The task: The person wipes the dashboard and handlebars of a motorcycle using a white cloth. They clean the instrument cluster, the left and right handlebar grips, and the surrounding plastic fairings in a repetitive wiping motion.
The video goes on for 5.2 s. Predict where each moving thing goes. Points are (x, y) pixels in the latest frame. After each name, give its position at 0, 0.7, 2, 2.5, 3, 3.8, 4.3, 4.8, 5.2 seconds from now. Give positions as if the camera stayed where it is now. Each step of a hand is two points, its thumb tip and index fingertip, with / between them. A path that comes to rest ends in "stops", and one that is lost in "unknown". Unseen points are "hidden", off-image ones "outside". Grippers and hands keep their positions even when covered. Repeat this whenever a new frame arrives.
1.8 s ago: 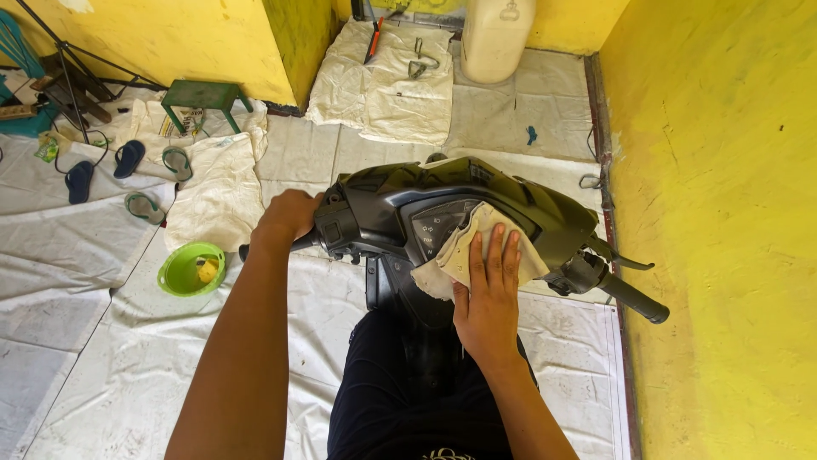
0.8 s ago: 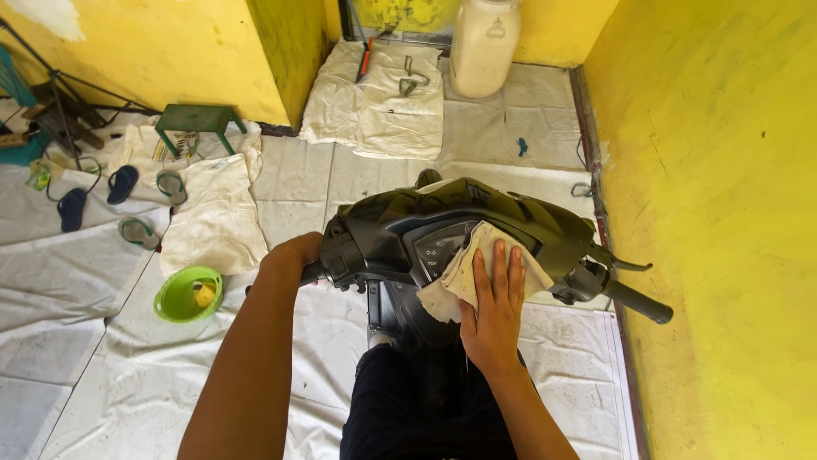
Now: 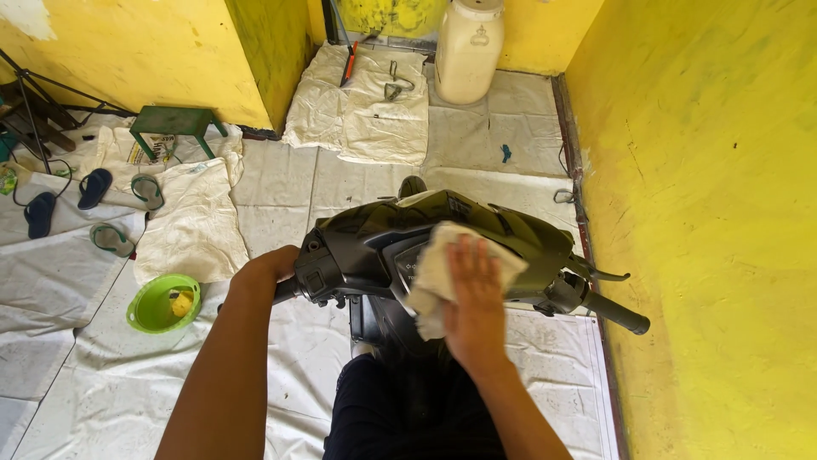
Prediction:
white cloth: (460, 271) (381, 289) (541, 259) (414, 237) (436, 311) (480, 272) (467, 264) (439, 240) (481, 284)
left hand: (309, 269)/(304, 278) (309, 268)/(311, 269) (311, 256)/(311, 258) (314, 264)/(316, 262) (312, 263)/(313, 262) stops
right hand: (444, 293)/(454, 244) (379, 324)/(350, 280) (543, 248)/(569, 230) (388, 240)/(402, 201) (434, 341)/(422, 295) (478, 286)/(503, 246) (474, 277)/(468, 233) (419, 240)/(438, 198) (456, 306)/(473, 261)

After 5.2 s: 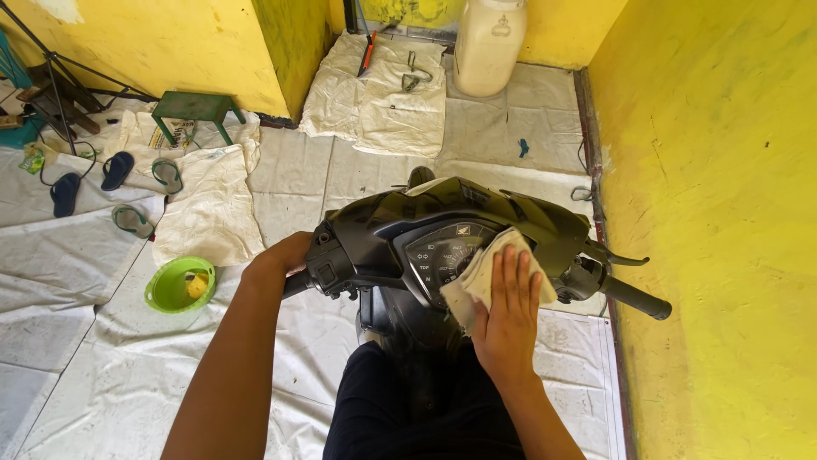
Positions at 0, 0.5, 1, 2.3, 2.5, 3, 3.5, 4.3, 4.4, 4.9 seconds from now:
white cloth: (497, 276) (482, 248) (471, 261) (507, 249) (414, 240) (481, 266) (479, 279) (449, 280) (494, 279) (373, 262)
right hand: (470, 296)/(490, 252) (456, 270)/(468, 222) (443, 284)/(445, 239) (490, 242)/(525, 206) (393, 267)/(394, 219) (462, 283)/(480, 236) (465, 299)/(462, 252) (435, 308)/(428, 261) (467, 293)/(479, 248) (381, 282)/(347, 239)

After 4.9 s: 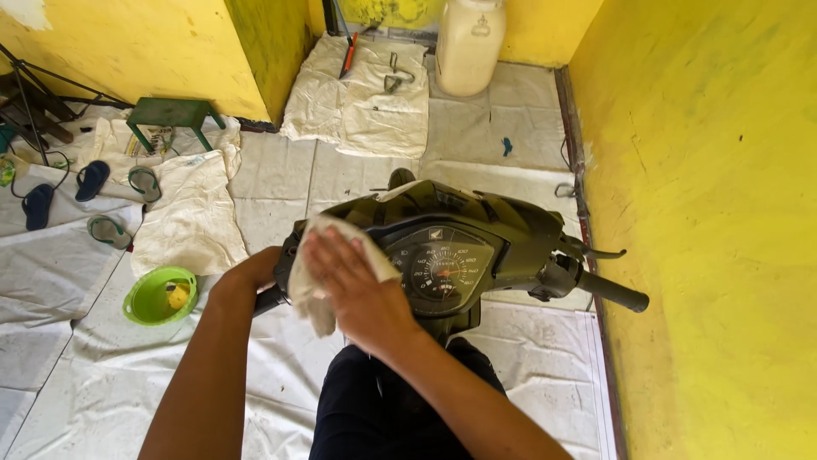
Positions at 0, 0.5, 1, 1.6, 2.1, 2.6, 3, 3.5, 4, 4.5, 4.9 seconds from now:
white cloth: (334, 268) (466, 229) (421, 274) (452, 210) (303, 251) (475, 304) (393, 300) (387, 289) (302, 285) (326, 351) (453, 281)
black motorcycle handlebar with dashboard: (431, 248) (425, 233) (425, 245) (414, 242) (415, 245) (421, 238) (418, 244) (427, 236) (425, 239) stops
left hand: (293, 265)/(293, 266) (301, 257)/(304, 257) (294, 264)/(295, 266) (297, 262)/(299, 262) (297, 261)/(301, 263) (298, 281)/(300, 277) (304, 280)/(309, 273) (280, 237)/(288, 228) (281, 224)/(280, 224) (290, 266)/(273, 243) (295, 272)/(277, 281)
right hand: (344, 288)/(305, 246) (457, 208)/(476, 177) (411, 300)/(412, 251) (453, 175)/(461, 202) (282, 262)/(288, 230) (468, 304)/(472, 265) (390, 310)/(366, 277) (372, 302)/(372, 259) (294, 314)/(260, 287) (346, 345)/(335, 312) (488, 289)/(487, 274)

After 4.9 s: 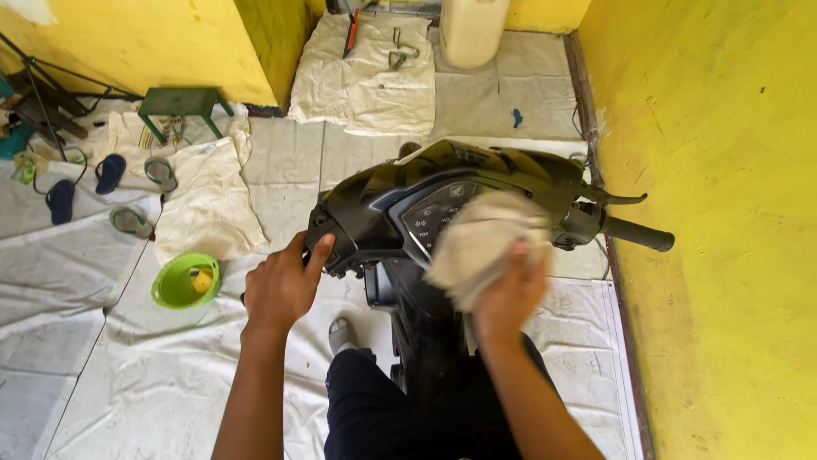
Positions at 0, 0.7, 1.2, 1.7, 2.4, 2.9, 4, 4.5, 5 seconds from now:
white cloth: (485, 243) (375, 253) (386, 285) (374, 244) (368, 243) (519, 227) (513, 217) (499, 237) (438, 239)
left hand: (330, 237)/(311, 250) (322, 241)/(307, 253) (358, 272)/(303, 252) (344, 271)/(300, 255) (330, 267)/(305, 255) (352, 276)/(299, 260) (350, 279)/(300, 256) (356, 283)/(314, 247) (355, 283)/(315, 255)
right hand: (522, 247)/(518, 236) (365, 286)/(342, 261) (391, 290)/(385, 274) (360, 274)/(353, 231) (347, 278)/(346, 233) (531, 237)/(531, 207) (493, 223)/(525, 187) (484, 246)/(495, 203) (399, 262)/(389, 242)

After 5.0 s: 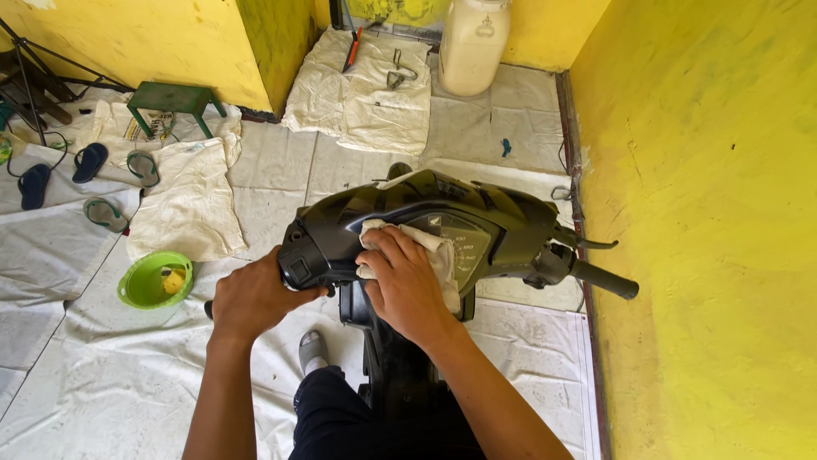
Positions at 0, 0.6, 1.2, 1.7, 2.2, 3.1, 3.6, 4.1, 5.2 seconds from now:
white cloth: (414, 261) (443, 270) (426, 233) (455, 230) (429, 287) (425, 240) (484, 253) (394, 255) (517, 250)
left hand: (328, 297)/(291, 266) (331, 291)/(288, 270) (332, 299)/(288, 275) (334, 294)/(288, 276) (333, 295)/(288, 280) (334, 295)/(287, 281) (329, 279)/(291, 283) (325, 276)/(287, 282) (329, 272)/(289, 280)
right hand: (374, 280)/(365, 259) (416, 266)/(446, 225) (402, 234)/(403, 206) (425, 204)/(442, 181) (412, 311)/(414, 267) (403, 244)/(411, 197) (467, 254)/(487, 215) (362, 283)/(368, 239) (500, 251)/(530, 219)

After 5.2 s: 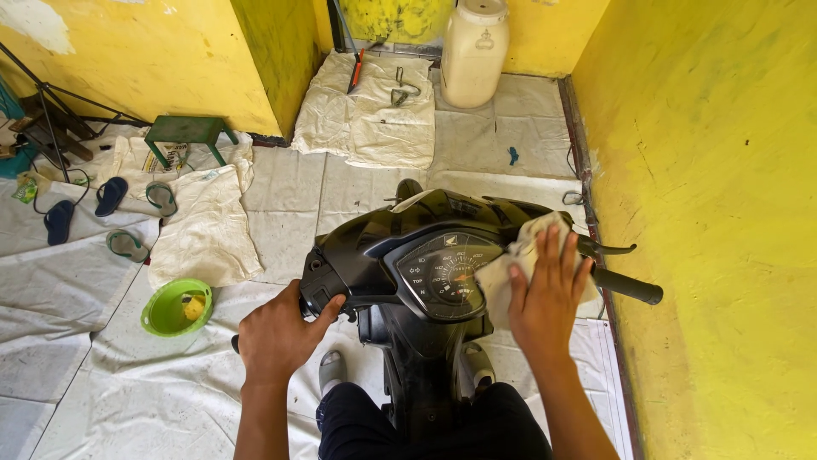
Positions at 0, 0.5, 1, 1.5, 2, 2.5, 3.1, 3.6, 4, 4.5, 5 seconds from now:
white cloth: (531, 266) (482, 250) (376, 295) (509, 263) (344, 285) (435, 260) (538, 280) (449, 240) (364, 284) (438, 294) (424, 296)
left hand: (343, 297)/(304, 307) (323, 286)/(303, 299) (304, 283)/(307, 297) (307, 283)/(304, 303) (305, 284)/(308, 296) (304, 280)/(302, 299) (297, 281)/(296, 296) (291, 284)/(291, 299) (290, 286)/(290, 306) stops
right hand: (514, 267)/(542, 233) (464, 227)/(480, 201) (360, 336)/(344, 281) (482, 268)/(507, 229) (317, 315)/(312, 268) (413, 253)/(420, 215) (533, 285)/(549, 248) (414, 226)/(426, 210) (350, 307)/(332, 272) (415, 314)/(417, 268) (415, 326)/(391, 282)

